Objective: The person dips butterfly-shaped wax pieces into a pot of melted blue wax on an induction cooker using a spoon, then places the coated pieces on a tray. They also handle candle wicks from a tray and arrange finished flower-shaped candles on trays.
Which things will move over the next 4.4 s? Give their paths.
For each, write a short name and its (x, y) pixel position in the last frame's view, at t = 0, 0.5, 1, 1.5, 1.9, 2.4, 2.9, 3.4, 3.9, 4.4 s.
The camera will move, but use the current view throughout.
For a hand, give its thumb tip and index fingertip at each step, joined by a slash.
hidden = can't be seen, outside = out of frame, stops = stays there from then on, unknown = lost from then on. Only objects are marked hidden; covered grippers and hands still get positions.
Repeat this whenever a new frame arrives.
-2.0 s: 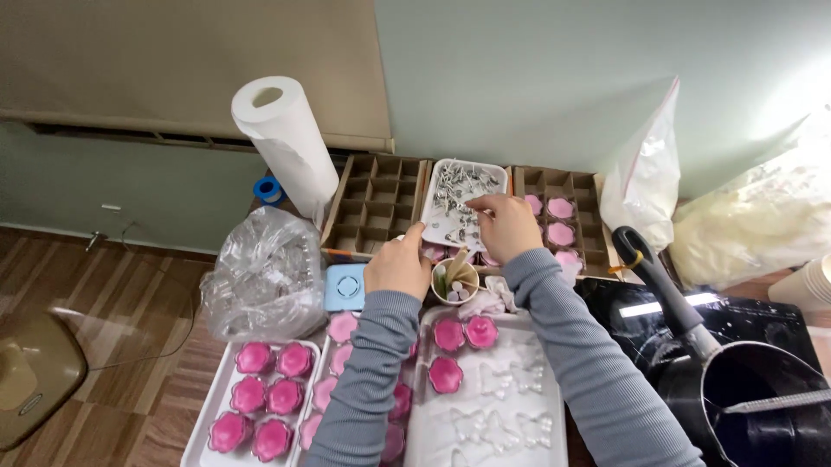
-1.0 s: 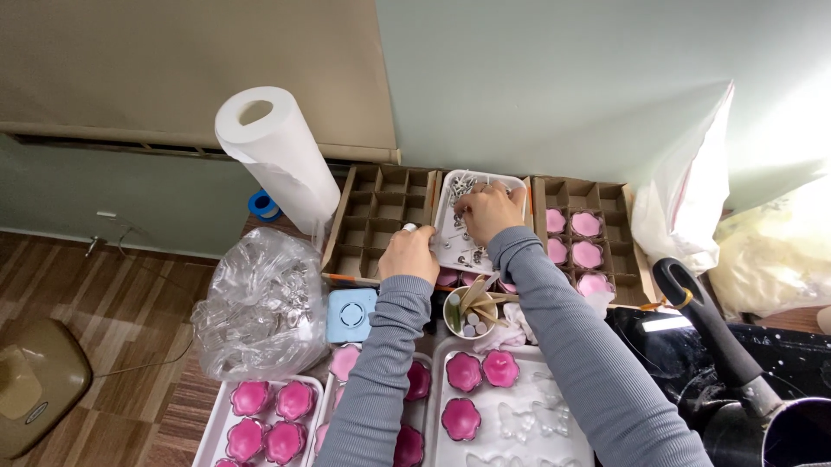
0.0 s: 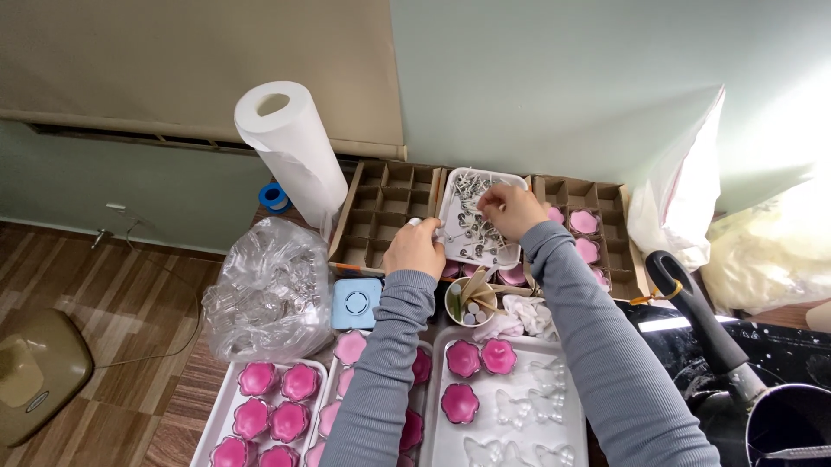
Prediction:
left hand: (439, 243)/(438, 224) (445, 245)/(449, 226) (447, 243)/(449, 225) (446, 243)/(446, 224) (447, 243)/(447, 224) (450, 243)/(451, 224) (451, 243)/(455, 223) (455, 243)/(459, 223) stops
right hand: (484, 210)/(480, 207) (477, 211)/(475, 210) (477, 217)/(478, 218) (494, 203)/(492, 202) (490, 208)/(490, 200) (512, 197)/(500, 197) (509, 208)/(492, 200) (523, 202)/(500, 193) (509, 202)/(497, 199) (501, 206)/(496, 203)

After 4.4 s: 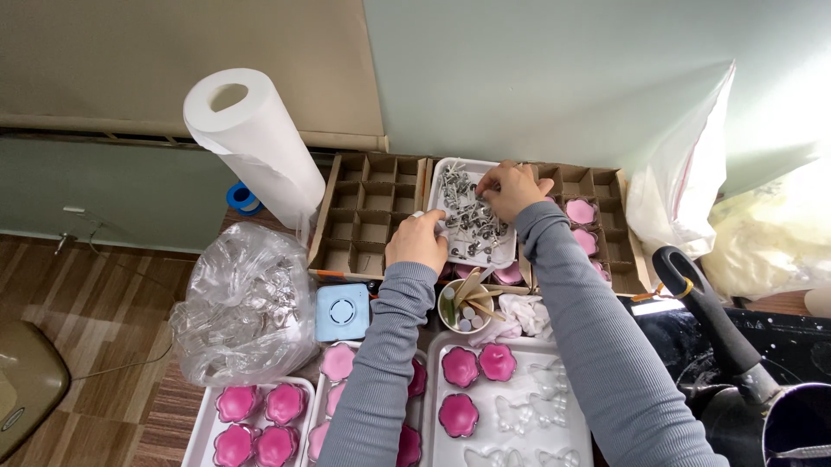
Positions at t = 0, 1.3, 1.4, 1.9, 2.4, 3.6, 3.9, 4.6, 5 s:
short candle wick with metal base: hidden (446, 210) (445, 216) (454, 310) outside outside stops
left hand: (443, 236)/(443, 216) (429, 234)/(421, 204) (436, 240)/(427, 211) (459, 324)/(446, 305) outside outside stops
right hand: (486, 195)/(480, 191) (453, 208)/(448, 203) (455, 211)/(450, 207) (463, 309)/(465, 303) outside outside outside outside outside

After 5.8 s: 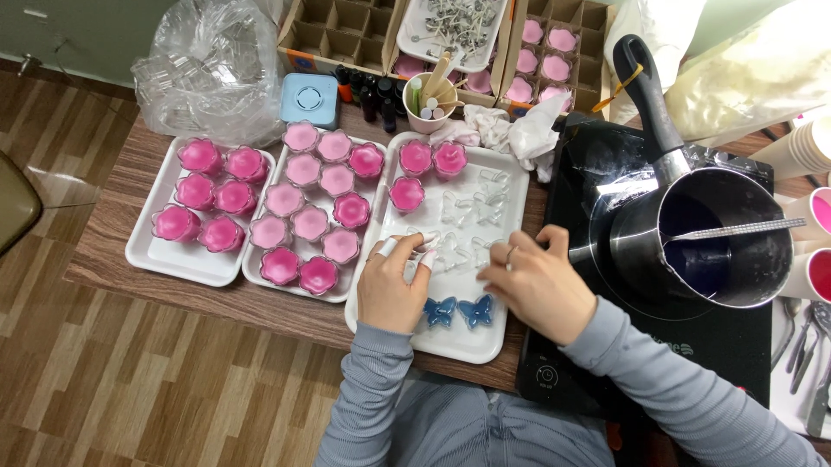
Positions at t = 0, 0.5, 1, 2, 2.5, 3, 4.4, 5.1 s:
clear butterfly-shaped mold: (483, 250) (484, 255) (482, 254) (514, 275) (634, 317) (633, 270) (612, 245) (615, 244)
metal spoon with patterned handle: (699, 235) (699, 235) (699, 235) (699, 235) (699, 235) (699, 235) (745, 269) (706, 278)
left hand: (429, 256)/(424, 238) (434, 257)/(429, 238) (432, 257)/(427, 237) (510, 299)/(498, 253) (643, 345)/(631, 288) (652, 299)/(633, 243) (628, 268)/(613, 219) (633, 267)/(618, 218)
right hand: (487, 292)/(487, 284) (493, 262)/(489, 247) (494, 274)/(491, 236) (529, 295)/(526, 256) (665, 344)/(673, 300) outside (811, 281)/(802, 291) (777, 295)/(758, 303)

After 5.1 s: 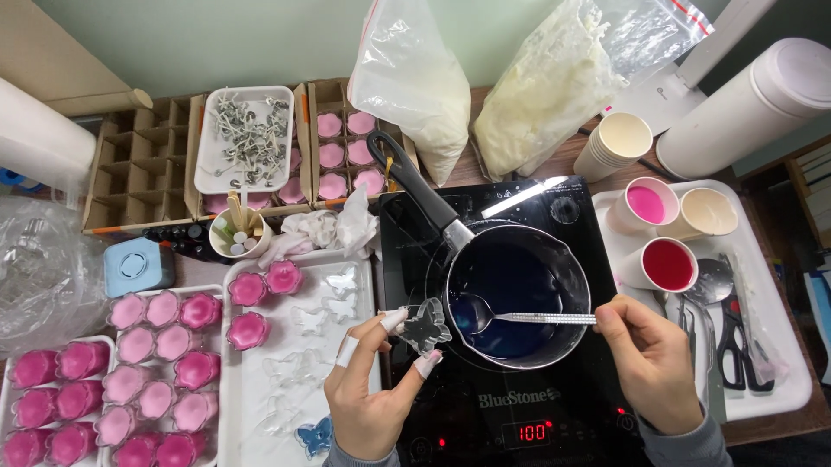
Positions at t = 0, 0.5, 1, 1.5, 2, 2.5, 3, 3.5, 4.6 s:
clear butterfly-shaped mold: (422, 327) (427, 318) (448, 304) (479, 302) (486, 302) (487, 300) (489, 303) (487, 301) (482, 312)
metal spoon with patterned handle: (535, 318) (544, 308) (593, 297) (611, 297) (609, 298) (617, 300) (616, 306) (648, 275) (594, 286)
left hand: (434, 353)/(398, 313) (438, 347)/(401, 305) (464, 334)/(425, 293) (498, 329)/(456, 285) (508, 327)/(459, 280) (508, 327)/(452, 279) (507, 328)/(466, 290) (497, 333)/(454, 285) (487, 343)/(450, 297)
right hand: (602, 314)/(593, 325) (630, 310)/(615, 317) (698, 293)/(676, 302) (731, 285)/(701, 302) (733, 285)/(708, 292) (757, 295)/(736, 315) (759, 313)/(748, 329) (779, 270)/(759, 301) (680, 277)/(669, 284)

